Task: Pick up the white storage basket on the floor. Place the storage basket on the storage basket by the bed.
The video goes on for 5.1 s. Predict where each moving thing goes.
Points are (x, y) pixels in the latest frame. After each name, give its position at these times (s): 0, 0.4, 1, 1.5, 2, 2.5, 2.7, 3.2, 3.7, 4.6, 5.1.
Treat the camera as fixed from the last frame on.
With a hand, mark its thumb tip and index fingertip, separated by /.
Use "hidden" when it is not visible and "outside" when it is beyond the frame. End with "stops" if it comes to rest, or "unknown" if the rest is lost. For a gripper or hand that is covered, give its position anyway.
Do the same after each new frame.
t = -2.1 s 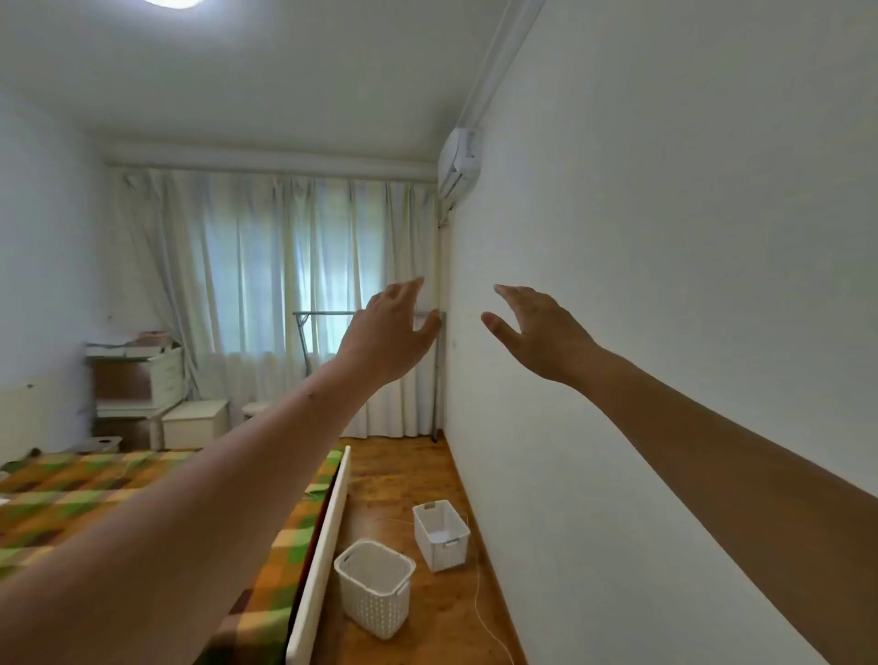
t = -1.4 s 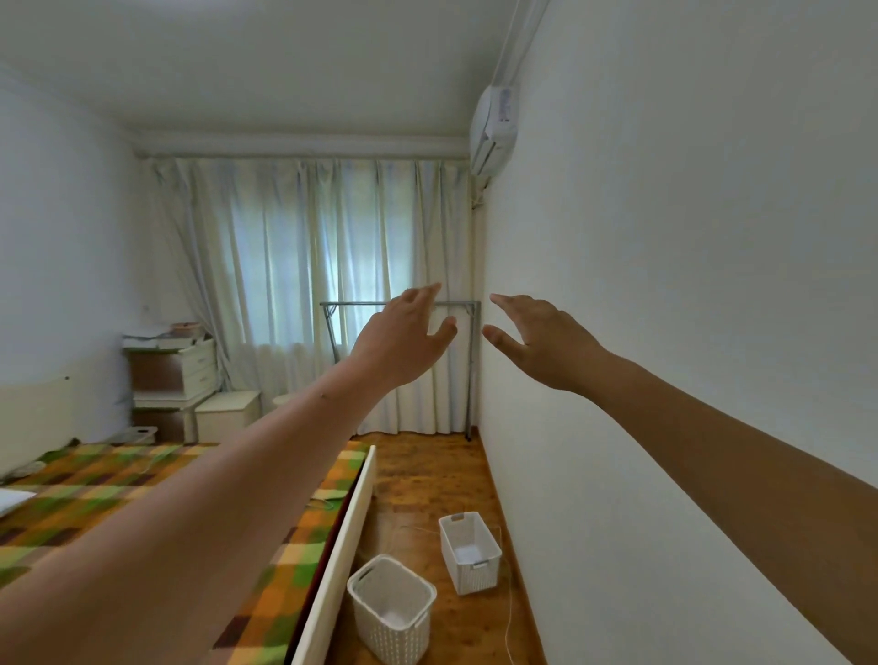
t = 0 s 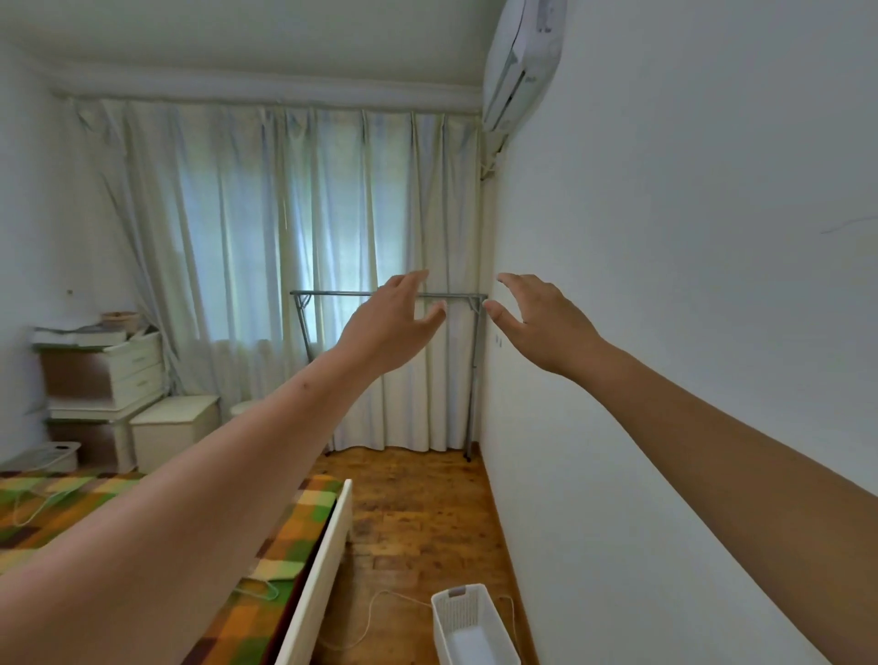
white rounded perforated basket with folding handles: outside outside outside outside outside outside outside outside outside (368, 660) (385, 492)
left hand: (439, 300)/(423, 264) (446, 275)/(433, 250) (401, 286)/(394, 268) (378, 274)/(372, 259) (371, 305)/(363, 294) (364, 394)/(355, 388) (356, 442)/(348, 440) (339, 588)/(329, 593) outside (339, 588)/(333, 595) (356, 443)/(347, 455)
right hand: (489, 301)/(503, 273) (475, 278)/(484, 262) (416, 279)/(423, 268) (392, 272)/(401, 266) (379, 303)/(385, 297) (369, 391)/(374, 388) (362, 438)/(367, 436) (352, 578)/(358, 578) outside (385, 609)/(386, 613) (398, 462)/(397, 468)

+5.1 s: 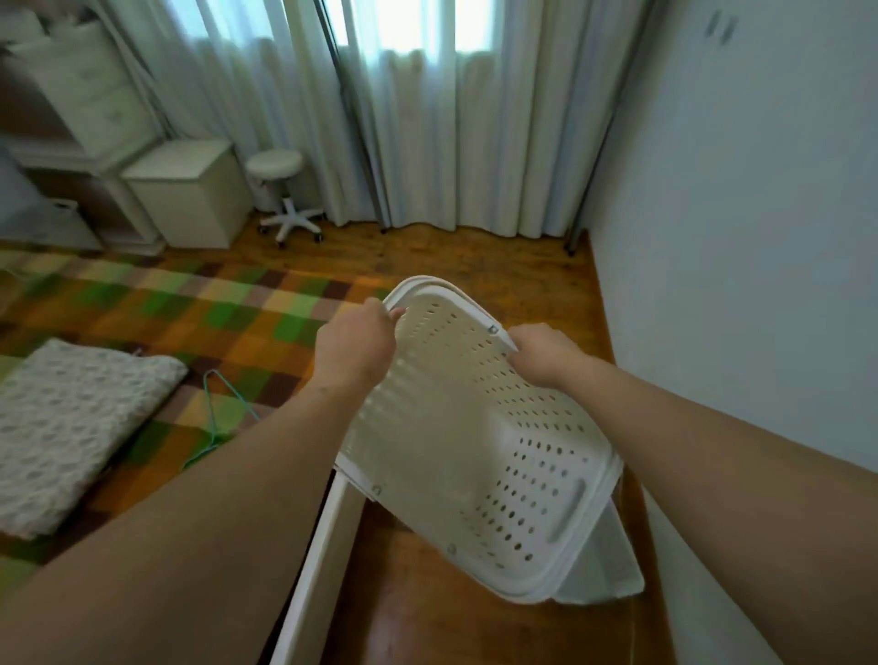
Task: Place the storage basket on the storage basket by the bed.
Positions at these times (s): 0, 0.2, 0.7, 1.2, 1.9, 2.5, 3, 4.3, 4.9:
white rounded perforated basket with folding handles: (473, 439) (509, 340) hidden hidden hidden outside outside outside outside
left hand: (399, 301)/(377, 330) (387, 182)/(359, 225) outside outside outside outside outside outside outside
right hand: (508, 350)/(504, 360) (534, 250)/(534, 266) outside outside outside outside outside outside outside

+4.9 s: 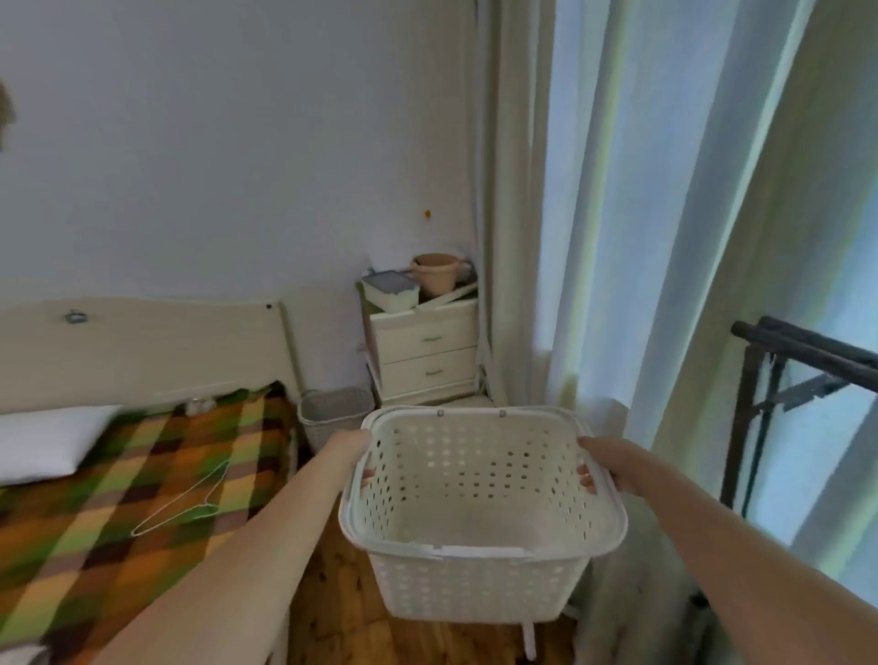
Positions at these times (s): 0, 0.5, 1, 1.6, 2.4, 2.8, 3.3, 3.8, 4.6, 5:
white rounded perforated basket with folding handles: (480, 507) (375, 411) (327, 356) (316, 332) (309, 358) (317, 392) (330, 431) (339, 444) (337, 429) (337, 429)
left hand: (373, 447)/(378, 453) (293, 387)/(284, 395) (265, 343)/(264, 347) (263, 329)/(264, 334) (270, 360)/(264, 369) (280, 392)/(274, 401) (297, 431)/(288, 438) (310, 445)/(304, 452) (319, 419)/(310, 410) (319, 380)/(317, 371)
right hand: (577, 443)/(581, 462) (440, 369)/(444, 378) (386, 334)/(391, 340) (356, 317)/(361, 322) (340, 345)/(350, 350) (346, 378)/(356, 382) (358, 417)/(366, 420) (366, 432)/(373, 435) (353, 414)/(359, 413) (332, 381)/(337, 375)

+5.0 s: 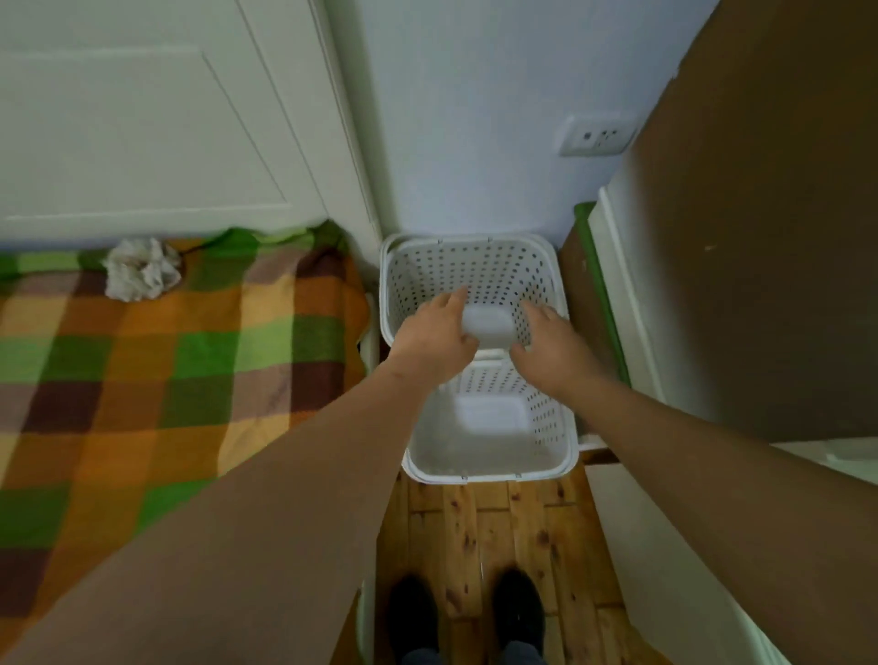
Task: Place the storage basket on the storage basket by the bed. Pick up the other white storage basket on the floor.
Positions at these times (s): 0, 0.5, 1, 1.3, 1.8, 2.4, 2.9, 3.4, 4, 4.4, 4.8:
left hand: (469, 329)/(460, 276) outside unknown
right hand: (513, 339)/(523, 298) outside unknown

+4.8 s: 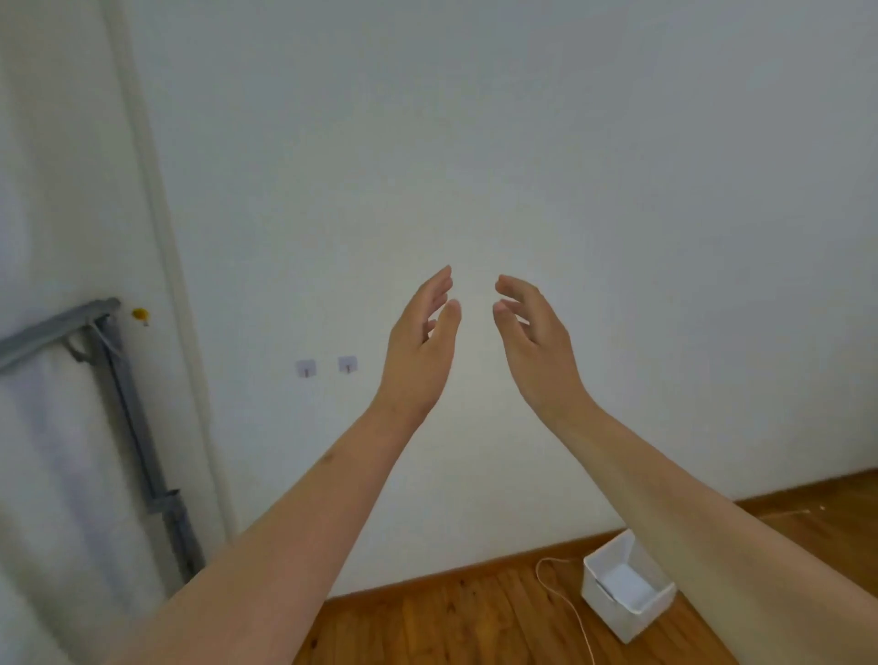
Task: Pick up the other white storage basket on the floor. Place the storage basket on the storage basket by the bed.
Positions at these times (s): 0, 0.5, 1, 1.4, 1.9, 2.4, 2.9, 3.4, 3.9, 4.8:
white rectangular basket with gray grips: (626, 585) (626, 585) (626, 585) (626, 585) (626, 585) (626, 585) (626, 585) (635, 588) (647, 565) (659, 452)
left hand: (452, 299)/(450, 267) (543, 309)/(544, 293) (612, 317)/(615, 307) (637, 325)/(644, 317) (654, 374)/(660, 372) (646, 457)/(649, 456) (613, 541)/(611, 530) unknown
right hand: (500, 302)/(496, 278) (582, 310)/(580, 298) (644, 321)/(648, 315) (657, 323)/(666, 319) (675, 377)/(682, 377) (677, 468)/(683, 470) (643, 554)/(655, 557) (645, 599)/(665, 610) (663, 579)/(668, 585) (680, 454)/(689, 458)

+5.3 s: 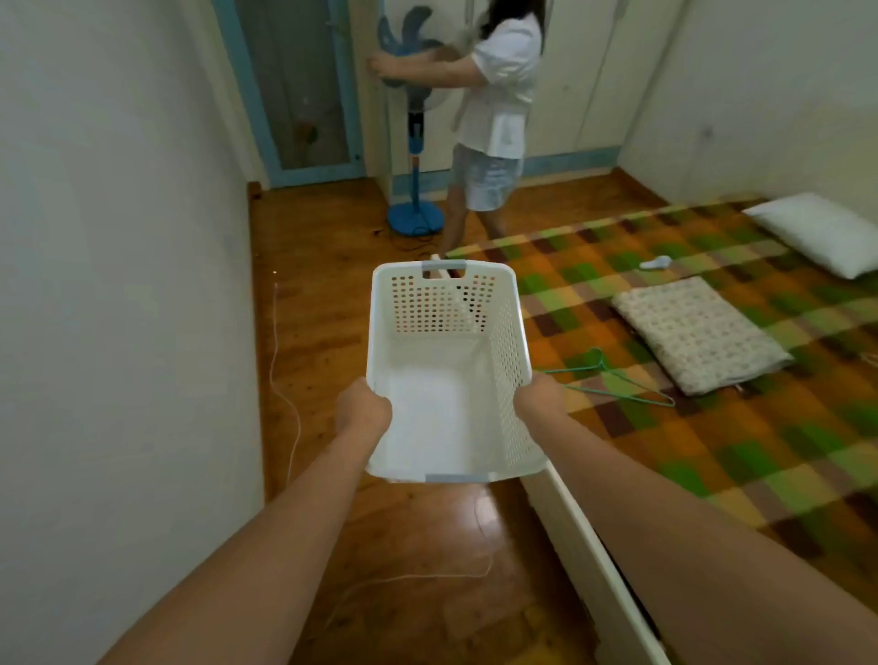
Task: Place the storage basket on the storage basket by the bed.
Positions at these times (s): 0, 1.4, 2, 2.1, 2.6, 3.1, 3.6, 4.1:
white rectangular basket with gray grips: (450, 373) outside outside outside outside outside outside outside
left hand: (373, 396)/(380, 391) outside outside outside outside outside outside outside
right hand: (526, 392)/(522, 386) outside outside outside outside outside outside outside

